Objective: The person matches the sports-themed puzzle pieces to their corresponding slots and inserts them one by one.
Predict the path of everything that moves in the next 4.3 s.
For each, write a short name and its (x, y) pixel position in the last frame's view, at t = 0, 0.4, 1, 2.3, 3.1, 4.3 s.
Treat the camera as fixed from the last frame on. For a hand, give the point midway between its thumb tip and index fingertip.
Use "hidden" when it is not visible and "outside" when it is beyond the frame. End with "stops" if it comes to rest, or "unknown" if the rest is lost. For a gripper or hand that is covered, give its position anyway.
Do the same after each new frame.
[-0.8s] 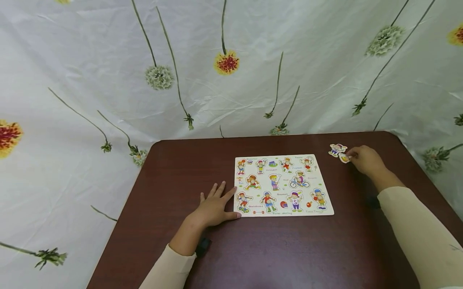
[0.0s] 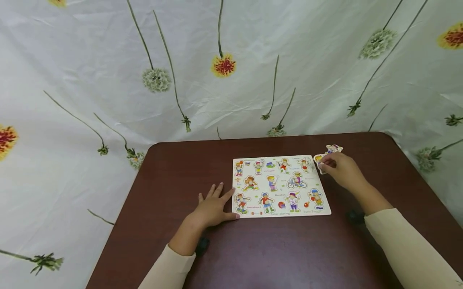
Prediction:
blond child puzzle piece: (320, 163) (300, 168) (279, 174) (274, 180) stops
right hand: (311, 165) (290, 171) (268, 177) (264, 182) (271, 168) (319, 144)

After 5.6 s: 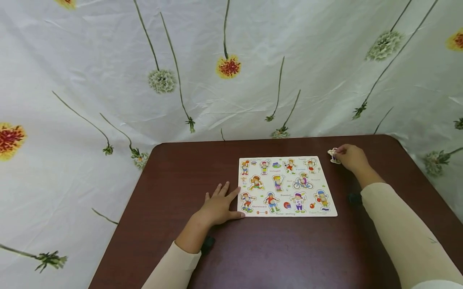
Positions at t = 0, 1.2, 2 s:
child in cap puzzle piece: (336, 155) (308, 182) (300, 201)
right hand: (326, 154) (300, 182) (288, 199)

